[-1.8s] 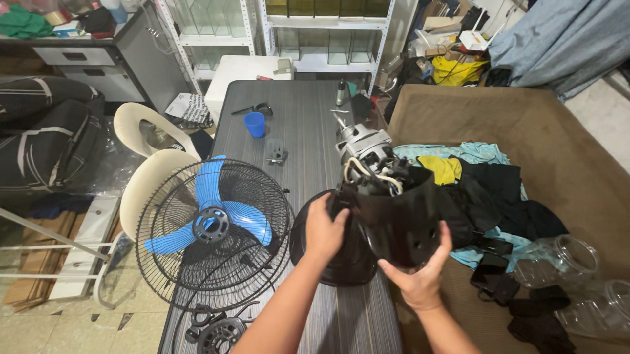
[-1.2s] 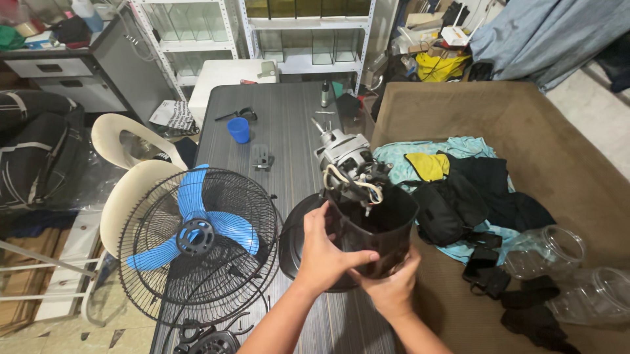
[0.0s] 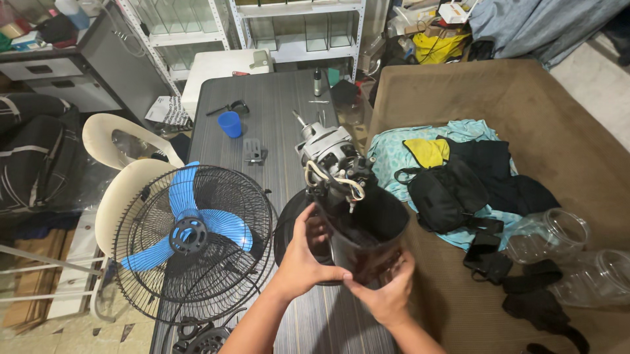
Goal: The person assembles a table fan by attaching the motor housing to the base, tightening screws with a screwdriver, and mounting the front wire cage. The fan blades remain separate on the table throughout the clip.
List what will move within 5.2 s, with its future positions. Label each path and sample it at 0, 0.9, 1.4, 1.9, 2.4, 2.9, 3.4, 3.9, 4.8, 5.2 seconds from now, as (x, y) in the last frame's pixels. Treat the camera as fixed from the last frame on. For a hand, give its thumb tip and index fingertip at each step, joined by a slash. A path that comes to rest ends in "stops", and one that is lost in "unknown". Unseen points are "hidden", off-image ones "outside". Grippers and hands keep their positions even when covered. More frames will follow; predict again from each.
black plastic motor housing: (364, 239) (365, 242) (353, 252) (339, 257) (322, 254) (313, 255) (311, 252) (314, 249) (307, 250) (291, 240)
left hand: (349, 275)/(314, 206) (337, 258)/(326, 213) (315, 227)/(317, 217) (309, 223)/(319, 215) (289, 233)/(297, 217) (276, 233)/(284, 231) (270, 233)/(279, 237) (271, 234)/(278, 242) (279, 229)/(275, 218) (319, 248)/(319, 244)
right hand: (349, 279)/(397, 246) (343, 280)/(390, 251) (335, 286)/(379, 253) (342, 292)/(358, 265) (348, 290)/(365, 246) (334, 288)/(347, 238) (335, 284)/(346, 239) (344, 277)/(350, 237) (366, 248)/(365, 231) (374, 248)/(375, 237)

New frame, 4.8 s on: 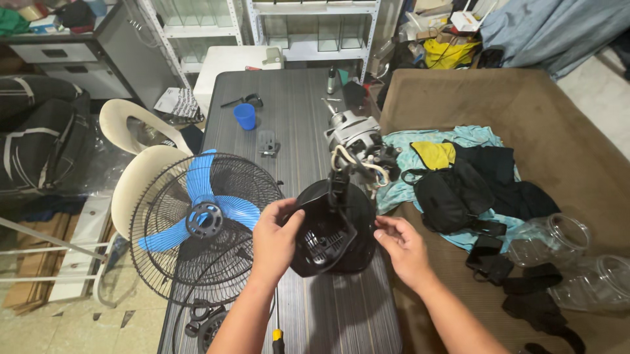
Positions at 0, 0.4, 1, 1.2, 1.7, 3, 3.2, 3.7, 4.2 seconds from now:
black plastic motor housing: (321, 236) (309, 224) (316, 233) stops
left hand: (300, 212)/(296, 202) (341, 228)/(341, 225) (403, 267)/(392, 227) (397, 255)/(386, 229) (277, 267)/(234, 249) (227, 279)/(181, 253) (232, 275)/(188, 248) (251, 268)/(208, 237) (322, 284)/(270, 216)
right hand: (379, 236)/(378, 220) (389, 234)/(390, 224) (390, 244)/(385, 224) (393, 236)/(391, 215) (392, 231)/(398, 199) (371, 216)/(371, 201) (374, 215)/(374, 201) (374, 217)/(375, 201) (366, 228)/(367, 209)

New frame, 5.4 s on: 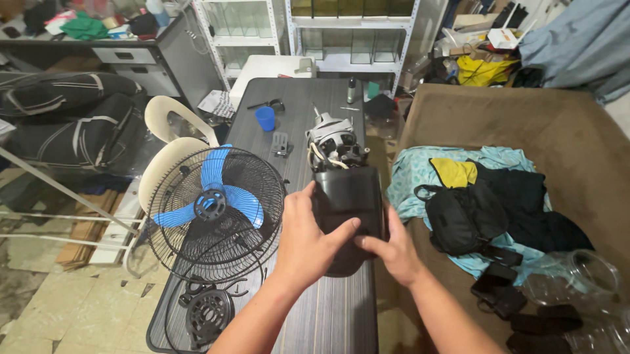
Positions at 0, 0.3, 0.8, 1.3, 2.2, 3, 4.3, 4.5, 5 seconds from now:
black plastic motor housing: (348, 206) (348, 183) (353, 166) (353, 160) (357, 159) (354, 161) (344, 147) stops
left hand: (355, 223)/(309, 182) (349, 211)/(308, 173) (341, 206)/(313, 147) (319, 162)/(318, 134) (313, 182)/(319, 162) (328, 196)/(327, 178) (288, 169)/(277, 149) (234, 218)/(229, 213) (222, 297)/(224, 297)
right hand: (361, 241)/(370, 196) (369, 213)/(371, 179) (387, 171)/(382, 164) (330, 208)/(393, 156) (335, 200)/(394, 156) (321, 194)/(382, 154) (374, 196)/(391, 168) (325, 230)/(329, 226) (254, 306)/(260, 304)

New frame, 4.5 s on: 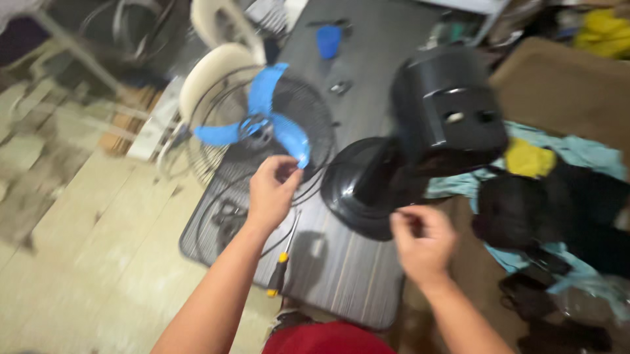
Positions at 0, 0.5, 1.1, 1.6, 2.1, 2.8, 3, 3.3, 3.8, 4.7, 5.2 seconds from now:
yellow and black screwdriver: (283, 258) (283, 258) (281, 259) (301, 253) (344, 239) (415, 264) (419, 266) (416, 272) (421, 275) (452, 300) (453, 300)
small metal screw: hidden hidden hidden hidden hidden (410, 146) (416, 148) (416, 148) (424, 156) (449, 176) (447, 174)
left hand: (299, 170)/(295, 162) (261, 234)/(262, 233) (268, 230)/(267, 231) (285, 210)/(286, 210) (325, 167)/(331, 160) (403, 151)/(417, 152) (408, 157)/(421, 158) (410, 157)/(426, 159) (423, 162)/(435, 164) (424, 184)/(491, 141) (422, 184)/(484, 128)
right hand: (398, 214)/(404, 211) (289, 252)/(295, 251) (273, 260)/(291, 270) (295, 255)/(309, 261) (336, 245)/(344, 243) (404, 275)/(408, 263) (408, 278)/(411, 263) (420, 281)/(407, 276) (424, 285)/(412, 276) (451, 319)/(445, 300) (453, 318)/(446, 299)

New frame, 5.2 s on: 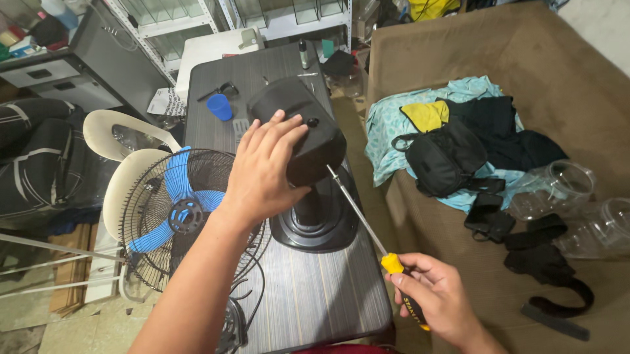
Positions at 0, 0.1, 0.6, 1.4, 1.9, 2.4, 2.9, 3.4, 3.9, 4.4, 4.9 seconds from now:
yellow and black screwdriver: (391, 263) (392, 264) (384, 261) (384, 243) (388, 244) (386, 244) (391, 240) (385, 241) stops
left hand: (303, 190)/(304, 128) (302, 188)/(300, 125) (306, 188)/(302, 127) (305, 190)/(301, 127) (337, 192)/(348, 183) (342, 183)/(349, 191) (350, 189)/(359, 188) (350, 186)/(357, 190) (351, 187)/(353, 196) stops
right hand: (398, 278)/(388, 265) (398, 279)/(388, 268) (387, 277)/(381, 265) (383, 260)/(389, 237) (410, 247)/(388, 256) (395, 294)/(420, 251) (429, 261)/(412, 252) (405, 275)/(415, 250) (399, 282)/(417, 258) (395, 291)/(420, 244) (424, 252)/(393, 244)

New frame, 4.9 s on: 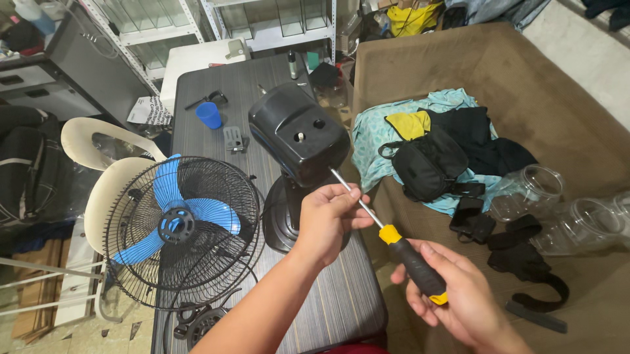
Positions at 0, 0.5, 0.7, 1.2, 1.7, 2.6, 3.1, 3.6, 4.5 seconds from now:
left hand: (354, 190)/(358, 191) (354, 190)/(359, 184) (353, 187)/(358, 190) (352, 186)/(358, 182) (356, 181)/(355, 191) (352, 180)/(356, 184) stops
right hand: (427, 245)/(396, 239) (414, 261)/(415, 246) (424, 257)/(400, 250) (414, 261)/(413, 247) (400, 264)/(415, 236) (419, 249)/(406, 242) (405, 262)/(420, 238) (406, 261)/(406, 239) (416, 250)/(403, 271)

